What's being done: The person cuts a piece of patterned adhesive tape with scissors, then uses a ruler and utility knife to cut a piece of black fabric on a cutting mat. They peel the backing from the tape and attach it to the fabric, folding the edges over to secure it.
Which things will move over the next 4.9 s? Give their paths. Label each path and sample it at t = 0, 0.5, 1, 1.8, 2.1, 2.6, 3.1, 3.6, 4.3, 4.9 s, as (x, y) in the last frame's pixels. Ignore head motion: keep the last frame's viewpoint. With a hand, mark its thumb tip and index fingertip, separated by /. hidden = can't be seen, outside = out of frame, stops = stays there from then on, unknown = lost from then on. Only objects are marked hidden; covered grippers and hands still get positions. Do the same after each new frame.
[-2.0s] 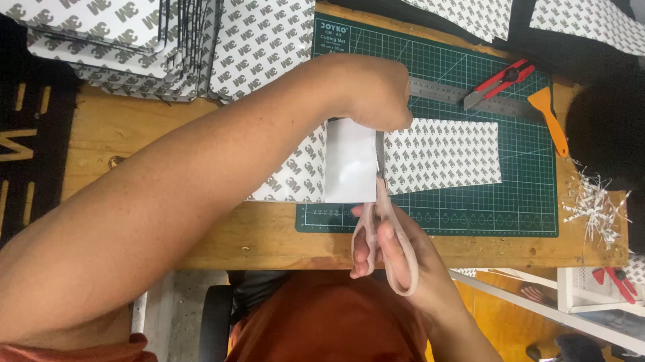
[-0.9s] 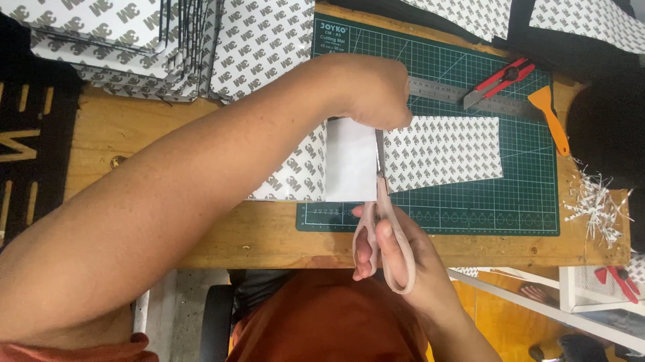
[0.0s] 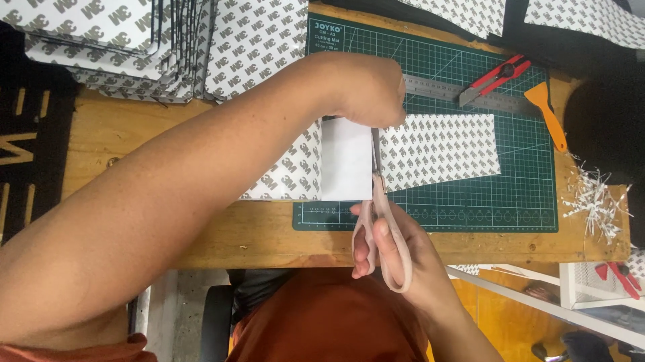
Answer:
pale pink scissors: (378, 185) (377, 185) (378, 184) (380, 186) (379, 201) (541, 187) (541, 154) (564, 153) stops
rectangular patterned tape-backed piece: (436, 150) (438, 148) (439, 148) (445, 143) (451, 136) (456, 130) (470, 120) (481, 115) (474, 142) (473, 157)
left hand: (385, 114)/(372, 113) (378, 113)/(373, 113) (378, 111)/(374, 126) (392, 114)/(390, 125) (400, 108)/(399, 124) (407, 106)/(400, 100) (412, 95)/(407, 90) (426, 80)/(419, 69) (472, 94)/(455, 56) (455, 210)/(426, 156)
right hand: (377, 222)/(348, 213) (375, 220)/(349, 214) (374, 220)/(350, 214) (381, 221)/(356, 202) (381, 243)/(357, 222) (522, 216)/(544, 203) (541, 192)/(562, 166) (546, 138)/(559, 145) (567, 147)/(564, 142) (554, 160)/(577, 133)

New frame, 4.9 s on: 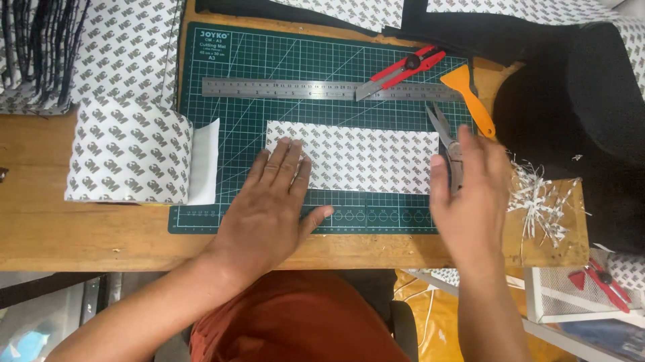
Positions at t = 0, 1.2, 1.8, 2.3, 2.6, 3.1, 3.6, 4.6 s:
rectangular patterned tape-backed piece: (352, 158) (348, 160) (345, 158) (344, 160) (347, 165) (335, 186) (322, 202) (324, 196)
left hand: (331, 214)/(308, 159) (339, 218)/(323, 159) (336, 219)/(322, 160) (340, 224)/(323, 159) (335, 223)/(322, 164) (312, 191)/(313, 166) (337, 227)/(317, 173) (327, 224)/(306, 168)
right hand: (436, 158)/(463, 128) (353, 71)/(329, 93) (438, 80)/(408, 103) (401, 116)/(382, 134) (450, 120)/(432, 136) (385, 187)/(380, 197) (333, 152)/(328, 165) (312, 109)/(322, 105)

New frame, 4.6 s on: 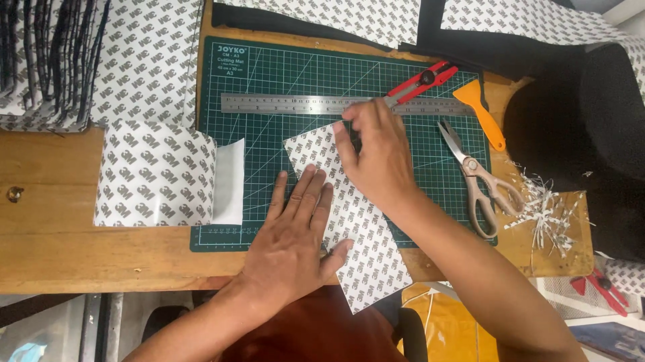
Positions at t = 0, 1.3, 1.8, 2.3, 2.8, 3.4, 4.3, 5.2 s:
rectangular patterned tape-backed piece: (350, 213) (352, 215) (342, 184) (364, 180) (372, 183) (365, 186) (373, 196) (386, 206)
left hand: (353, 242)/(330, 184) (357, 241)/(327, 182) (359, 232)/(320, 176) (367, 235)/(343, 168) (362, 238)/(324, 170) (347, 231)/(321, 180) (350, 237)/(330, 196) (356, 248)/(331, 209)
right hand: (337, 126)/(346, 122) (302, 142)/(335, 124) (382, 235)/(385, 202) (386, 209)/(385, 176) (400, 206)/(401, 175) (416, 214)/(443, 187) (424, 223)/(459, 191) (476, 213)/(494, 179)

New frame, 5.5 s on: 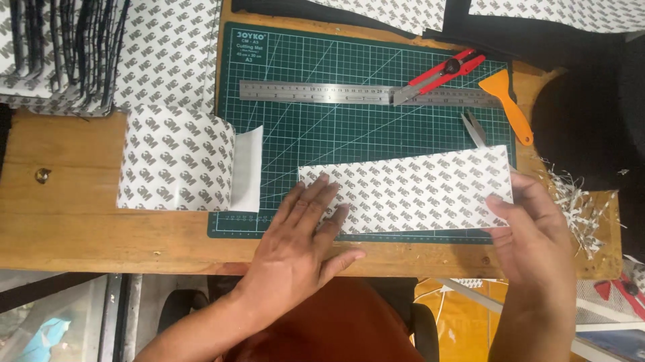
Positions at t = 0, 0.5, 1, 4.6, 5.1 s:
pale pink scissors: (478, 139) (478, 139) (478, 139) (497, 159) (496, 162)
rectangular patterned tape-backed piece: (405, 193) (404, 11) outside stops
wide roll of patterned tape: (176, 159) (176, 159) (180, 160) (63, 178) (63, 178)
left hand: (365, 259)/(344, 211) (133, 276)/(105, 261) (161, 211)/(79, 166) (207, 336)/(202, 347) (362, 237)/(363, 230)
right hand: (493, 201)/(501, 179) (501, 33)/(521, 17) (340, 101)/(321, 92) (489, 199)/(515, 189) (552, 200)/(562, 198)

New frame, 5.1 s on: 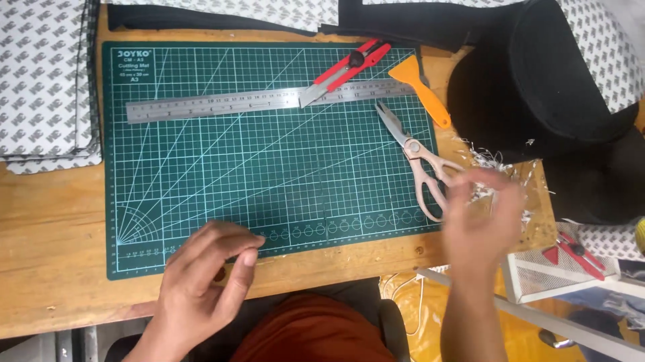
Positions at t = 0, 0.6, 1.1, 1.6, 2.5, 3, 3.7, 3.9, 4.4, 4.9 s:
clump of white tape scraps: (494, 169) (494, 169) (494, 169) (494, 169) (494, 169) (494, 169) (494, 169) (484, 175) (487, 176) (467, 175)
left hand: (254, 256)/(260, 247) (260, 269)/(265, 259) (265, 275)/(270, 265) (249, 287)/(256, 276) (165, 244)/(168, 222) (228, 186)/(214, 133) (226, 189)/(214, 137) (224, 189)/(216, 138) (224, 190)/(217, 141) (224, 190)/(218, 143)
right hand: (463, 181)/(470, 178) (525, 143)/(528, 154) (527, 177)/(525, 186) (505, 180)/(509, 182) (513, 180)/(515, 176) (447, 168)/(447, 160) (470, 182)/(502, 184) (480, 183)/(499, 174) (495, 193)/(500, 169) (445, 180)/(460, 153)

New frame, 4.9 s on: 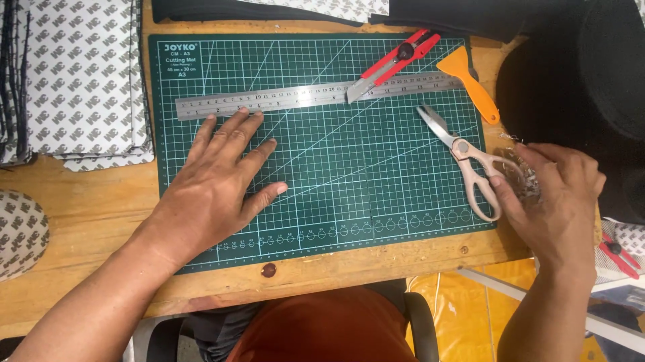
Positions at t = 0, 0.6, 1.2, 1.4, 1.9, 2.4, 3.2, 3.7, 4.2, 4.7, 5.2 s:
clump of white tape scraps: (525, 175) (531, 187) (544, 182) (539, 180) (546, 188) (533, 190) (542, 193) (546, 194) (548, 197) (541, 203) (541, 203)
right hand: (498, 179)/(518, 152) (546, 194)/(533, 175) (527, 164)/(540, 168) (536, 167)/(539, 174) (574, 195)/(594, 182) (559, 198)/(550, 175) (553, 191)/(546, 187) (530, 203)/(545, 174) (560, 190)/(562, 192) (557, 169)/(564, 174) (523, 148)/(529, 151)

